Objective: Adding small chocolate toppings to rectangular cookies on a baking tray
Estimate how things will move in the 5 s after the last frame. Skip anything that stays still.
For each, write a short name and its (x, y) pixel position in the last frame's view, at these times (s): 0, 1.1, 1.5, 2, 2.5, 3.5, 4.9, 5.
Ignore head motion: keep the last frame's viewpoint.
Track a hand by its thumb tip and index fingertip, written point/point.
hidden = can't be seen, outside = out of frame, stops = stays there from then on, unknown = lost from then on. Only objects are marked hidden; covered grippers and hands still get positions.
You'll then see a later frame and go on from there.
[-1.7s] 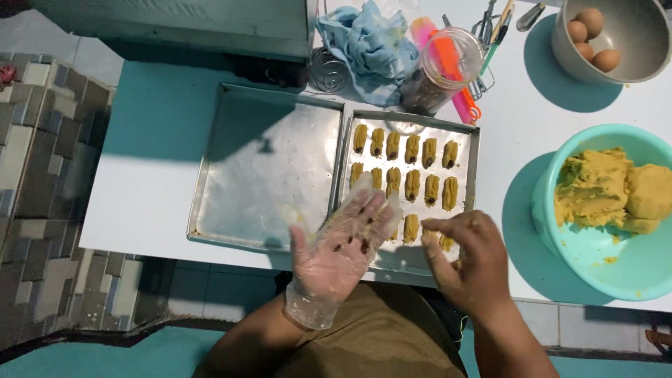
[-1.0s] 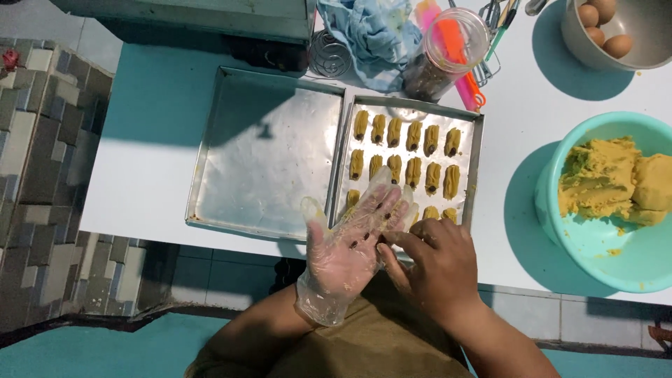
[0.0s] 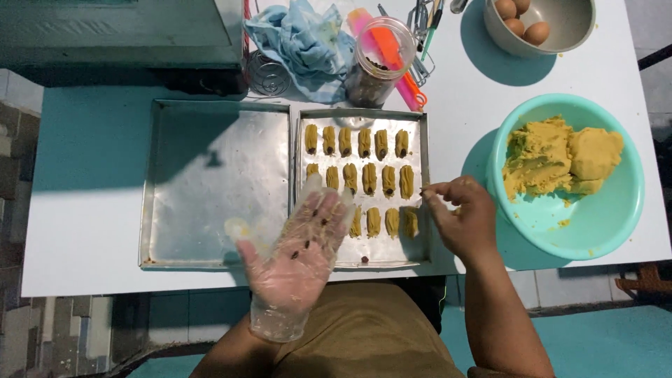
few dark chocolate chips: (310, 234) (290, 236) (279, 240) (269, 251) (299, 253) (280, 259) (343, 165) (342, 164)
single chocolate chip: (364, 259) (364, 259) (364, 259) (349, 257) (335, 255) hidden hidden hidden
left hand: (237, 239)/(316, 196) (218, 248)/(293, 198) (207, 255)/(280, 201) (197, 271)/(268, 212) (225, 267)/(302, 211) (210, 265)/(284, 215) (246, 156)/(336, 115) (249, 149)/(336, 115)
right hand: (427, 194)/(433, 202) (421, 192)/(431, 199) (382, 261)/(371, 253) (367, 258)/(370, 254) (350, 254)/(344, 247) (325, 277)/(322, 267) (354, 166)/(347, 147) (363, 161)/(350, 142)

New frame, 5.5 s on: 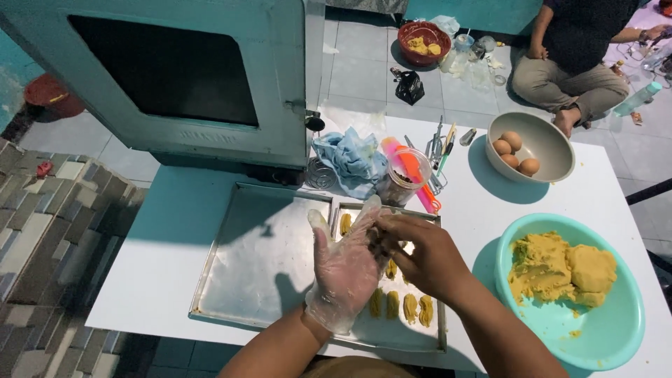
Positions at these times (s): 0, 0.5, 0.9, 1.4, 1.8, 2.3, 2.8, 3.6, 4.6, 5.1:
left hand: (314, 224)/(380, 204) (313, 231)/(379, 210) (313, 231)/(380, 211) (314, 234)/(384, 215) (311, 233)/(378, 214) (315, 240)/(375, 214) (314, 236)/(381, 213) (308, 240)/(370, 216) (240, 275)/(298, 244) (257, 263)/(316, 234)
right hand: (392, 251)/(376, 219) (375, 252)/(368, 237) (381, 257)/(371, 231) (390, 237)/(384, 231) (376, 260)/(373, 244) (371, 255)/(374, 238) (381, 240)/(376, 233) (377, 244)/(374, 236) (419, 163)/(398, 162) (429, 175)/(426, 169)

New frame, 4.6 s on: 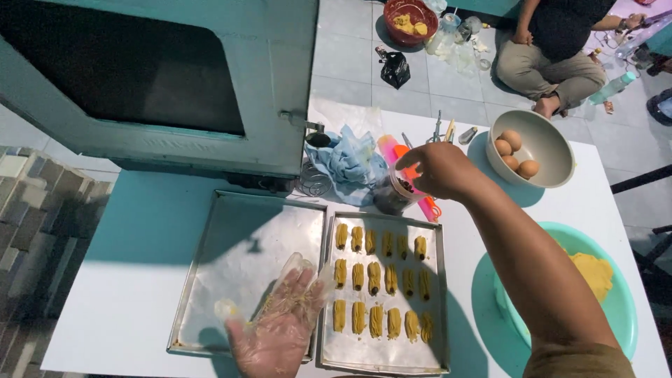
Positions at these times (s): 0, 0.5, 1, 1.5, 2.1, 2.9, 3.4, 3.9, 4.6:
clear plastic jar of chocolate chips: (399, 189) (408, 187) (426, 195) (425, 196) (431, 195) (434, 191) (422, 192) stops
left hand: (228, 317)/(294, 273) (248, 301)/(315, 261) (279, 305)/(345, 268) (278, 305)/(342, 267) (274, 304)/(338, 266) (266, 303)/(330, 265) (252, 310)/(316, 269) (245, 312)/(306, 270) (262, 301)/(323, 264)
right hand: (423, 172)/(399, 169) (434, 185)/(429, 177) (440, 198)/(444, 175) (440, 200)/(439, 176) (442, 202)/(442, 177) (428, 172)/(443, 161) (411, 197)/(412, 195) (411, 205)/(415, 205) (421, 185)/(416, 195)

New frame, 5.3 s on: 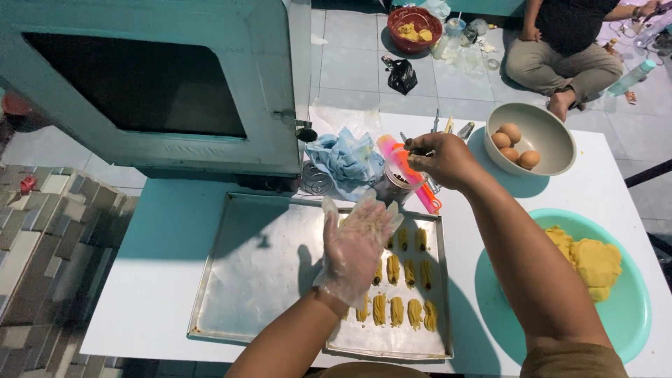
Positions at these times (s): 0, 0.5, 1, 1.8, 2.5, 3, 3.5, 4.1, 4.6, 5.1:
handful of dark chocolate chips: (414, 150) (385, 206) (361, 243) (365, 274) (370, 272) (364, 274) (369, 288) (368, 293) (358, 294) (296, 292)
left hand: (328, 206)/(370, 199) (343, 202)/(383, 196) (340, 222)/(370, 210) (328, 247)/(380, 238) (333, 251)/(377, 245) (330, 255)/(372, 249) (330, 269)/(380, 260) (327, 273)/(380, 264) (315, 274)/(367, 268) (245, 289)/(297, 260)
right hand: (409, 162)/(408, 150) (391, 214)/(381, 202) (377, 246)/(358, 240) (394, 284)/(374, 256) (404, 294)/(383, 256) (410, 276)/(402, 245) (392, 283)/(393, 272) (387, 280)/(391, 276) (393, 276)/(390, 274) (377, 315)/(377, 310)

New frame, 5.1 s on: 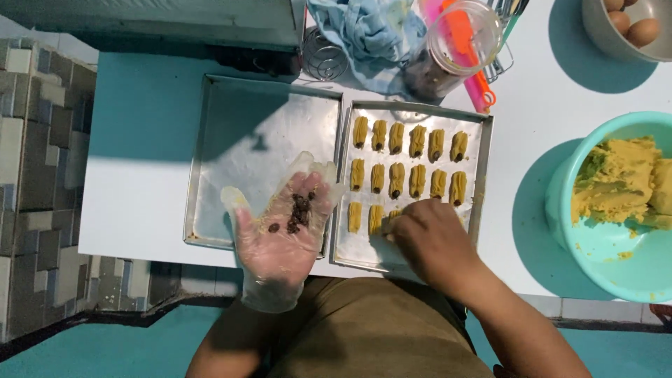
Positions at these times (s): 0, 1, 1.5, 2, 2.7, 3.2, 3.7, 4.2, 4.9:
handful of dark chocolate chips: (298, 213) (281, 229) (296, 230) (357, 250) (374, 271) (376, 263) (308, 234) stops
single chocolate chip: hidden hidden hidden hidden hidden (395, 236) hidden hidden (376, 233)
left hand: (235, 209)/(299, 174) (220, 230)/(278, 193) (238, 228)/(299, 193) (299, 237)/(364, 213) (334, 253)/(398, 232) (327, 245)/(392, 232) (242, 234)/(308, 193) (241, 232)/(303, 194) (242, 228)/(304, 191)
right hand: (394, 236)/(395, 231) (354, 229)/(362, 224) (388, 225)/(387, 215) (387, 250)/(385, 243) (387, 247)/(403, 248) (401, 238)/(405, 234) (394, 241)/(398, 240) (379, 235)/(388, 234) (387, 239)/(400, 237)

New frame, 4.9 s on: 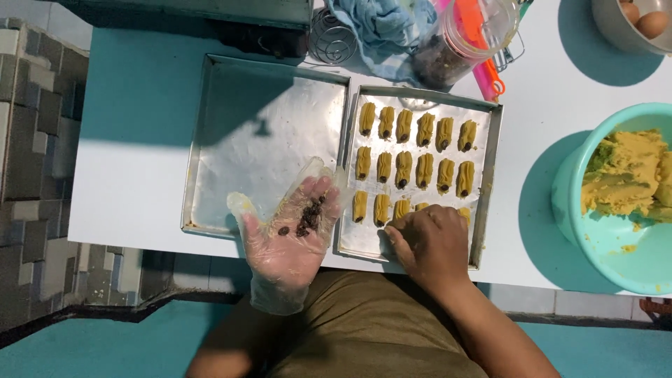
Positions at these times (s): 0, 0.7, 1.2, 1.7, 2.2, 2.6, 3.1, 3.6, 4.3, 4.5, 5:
handful of dark chocolate chips: (309, 217) (347, 236) (375, 255) (379, 256) (379, 255) (362, 242) (342, 231) (318, 220) (312, 219) (313, 219) (320, 225)
left hand: (243, 214)/(308, 177) (283, 225)/(352, 197) (327, 232)/(393, 220) (333, 231)/(395, 221) (332, 230)/(391, 220) (301, 227)/(370, 204) (276, 224)/(345, 192) (247, 219)/(315, 178) (242, 218)/(309, 178) (245, 218)/(311, 179) (253, 223)/(321, 185)
right hand: (390, 230)/(404, 228) (404, 234)/(406, 224) (398, 245)/(404, 236) (404, 238)/(413, 232) (407, 237)/(415, 231) (417, 236)/(422, 231) (416, 234)/(421, 227) (412, 236)/(414, 227) (407, 229)/(415, 228) (407, 229)/(414, 227) (416, 231)/(419, 228)

